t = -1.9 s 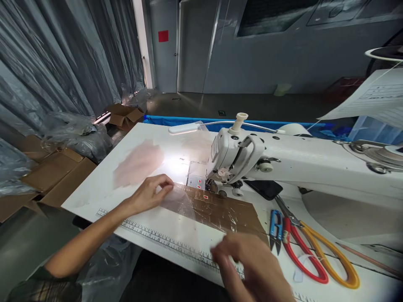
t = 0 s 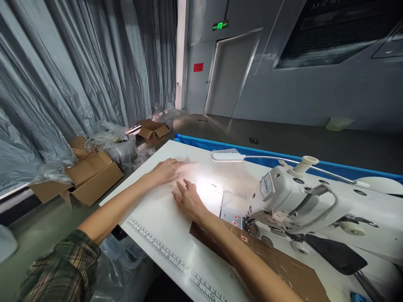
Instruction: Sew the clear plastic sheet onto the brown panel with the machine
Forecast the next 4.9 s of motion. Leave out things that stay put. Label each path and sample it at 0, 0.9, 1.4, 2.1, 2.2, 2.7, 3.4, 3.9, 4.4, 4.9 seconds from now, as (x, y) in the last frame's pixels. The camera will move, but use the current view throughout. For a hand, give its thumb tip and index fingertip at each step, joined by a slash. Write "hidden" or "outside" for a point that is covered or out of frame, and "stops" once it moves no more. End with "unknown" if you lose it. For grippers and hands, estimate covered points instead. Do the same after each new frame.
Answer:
sheer pale pink sheet: (179, 174) (171, 187) (230, 247) (245, 275) (250, 292) (224, 239) (228, 245) (232, 251) (230, 247) (229, 246)
left hand: (181, 175)/(184, 166) (175, 176)/(172, 182) outside (248, 262)/(252, 269) (250, 267)/(254, 271) (223, 202)/(222, 201) (243, 225)/(228, 225) (239, 256)/(239, 234) (234, 252)/(245, 241) (233, 230)/(239, 224)
right hand: (176, 194)/(177, 187) (249, 260)/(237, 247) (264, 256)/(250, 244) (249, 284)/(232, 247) (252, 287)/(231, 265) (250, 243)/(246, 248) (253, 242)/(250, 252) (250, 241)/(250, 249) (262, 246)/(257, 247) (258, 252)/(251, 249)

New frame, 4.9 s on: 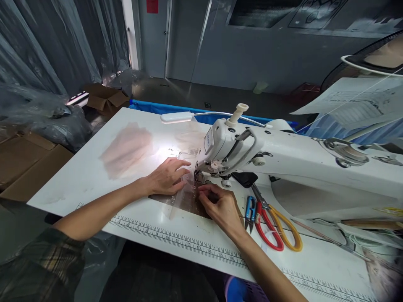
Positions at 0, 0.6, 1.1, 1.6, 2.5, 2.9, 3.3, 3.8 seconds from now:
left hand: (185, 181)/(190, 175) (181, 174)/(190, 174) (180, 176)/(189, 173) (186, 194)/(188, 190) (184, 189)/(186, 190) (184, 192)/(184, 195) (186, 198)/(185, 197) (185, 191)/(186, 195)
right hand: (202, 192)/(198, 191) (177, 197)/(182, 188) (197, 187)/(194, 189) (196, 195)/(191, 195) (199, 191)/(190, 181) (202, 191)/(190, 182) stops

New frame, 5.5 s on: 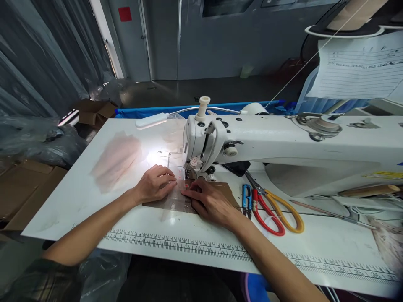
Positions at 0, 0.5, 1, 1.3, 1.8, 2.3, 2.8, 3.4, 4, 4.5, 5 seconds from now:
sheer pale pink sheet: (176, 192) (176, 191) (177, 191) (177, 190) (179, 189) (178, 187) (178, 185) (179, 183) (177, 178) (178, 177) (179, 181)
left hand: (175, 182)/(175, 183) (179, 186)/(182, 180) (180, 190)/(184, 179) (182, 190)/(180, 180) (181, 185)/(184, 175) (181, 185)/(185, 177) (182, 184)/(182, 184) (184, 186)/(184, 182) (178, 193)/(183, 191) (182, 189)/(184, 191) (182, 196)/(183, 197)
right hand: (193, 198)/(181, 193) (193, 198)/(182, 192) (194, 198)/(182, 192) (194, 198)/(183, 191) (194, 196)/(184, 188) (194, 196)/(183, 189) (193, 195)/(183, 190) (192, 193)/(184, 182) (204, 181)/(198, 181) (202, 183)/(195, 180) (197, 189)/(188, 182)

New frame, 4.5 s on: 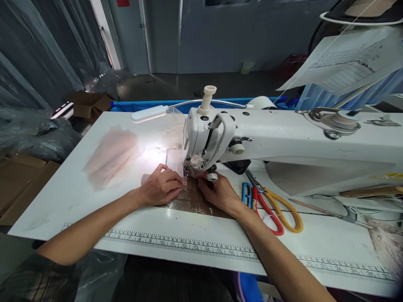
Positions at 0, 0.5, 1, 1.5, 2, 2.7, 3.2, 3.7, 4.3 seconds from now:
sheer pale pink sheet: (176, 174) (177, 178) (177, 174) (176, 169) (176, 165) (174, 161) (172, 153) (180, 131) hidden
left hand: (181, 187)/(182, 188) (180, 194)/(181, 195) (180, 196)/(181, 193) (180, 192)/(183, 185) (182, 190)/(182, 177) (183, 189)/(182, 171) (179, 182)/(182, 168) (186, 134)/(185, 137) (173, 154)/(169, 157)
right hand: (201, 180)/(194, 177) (195, 186)/(187, 179) (194, 189)/(185, 181) (195, 190)/(185, 183) (193, 188)/(185, 178) (201, 176)/(203, 178) (203, 178)/(205, 181) (203, 180)/(200, 179) (202, 179)/(196, 169)

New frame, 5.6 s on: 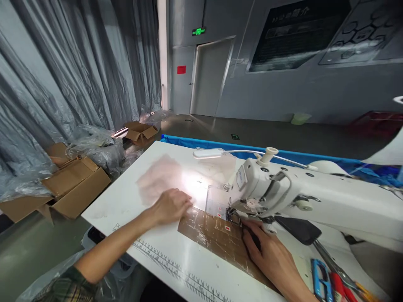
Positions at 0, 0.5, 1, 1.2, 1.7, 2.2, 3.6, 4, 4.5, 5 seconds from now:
sheer pale pink sheet: (183, 201) (220, 258) (218, 255) (240, 287) (208, 227) (210, 233) (211, 238) (211, 262) (206, 225) (218, 236)
left hand: (188, 203)/(188, 206) (218, 232)/(215, 231) (216, 226)/(215, 229) outside/(245, 298) (193, 203)/(198, 199) (225, 192)/(225, 192) (219, 219)/(221, 225) (216, 227)/(208, 231) (223, 203)/(220, 200) (222, 237)/(217, 236)
right hand: (246, 230)/(238, 219) (245, 232)/(239, 225) (246, 234)/(235, 226) (254, 244)/(227, 229) (236, 245)/(228, 223) (241, 235)/(235, 223) (230, 234)/(224, 230) (224, 248)/(223, 268) (230, 237)/(224, 226) (236, 244)/(222, 222)

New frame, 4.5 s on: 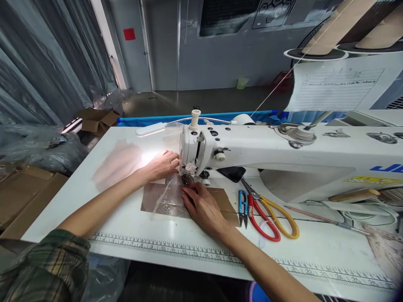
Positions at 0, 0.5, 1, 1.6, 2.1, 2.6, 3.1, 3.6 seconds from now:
sheer pale pink sheet: (167, 195) (175, 200) (167, 201) (177, 201) (172, 199) stops
left hand: (179, 171)/(177, 169) (175, 200)/(173, 201) (185, 222)/(179, 221) (181, 194)/(181, 181) (169, 217)/(170, 215) (176, 206)/(177, 206) stops

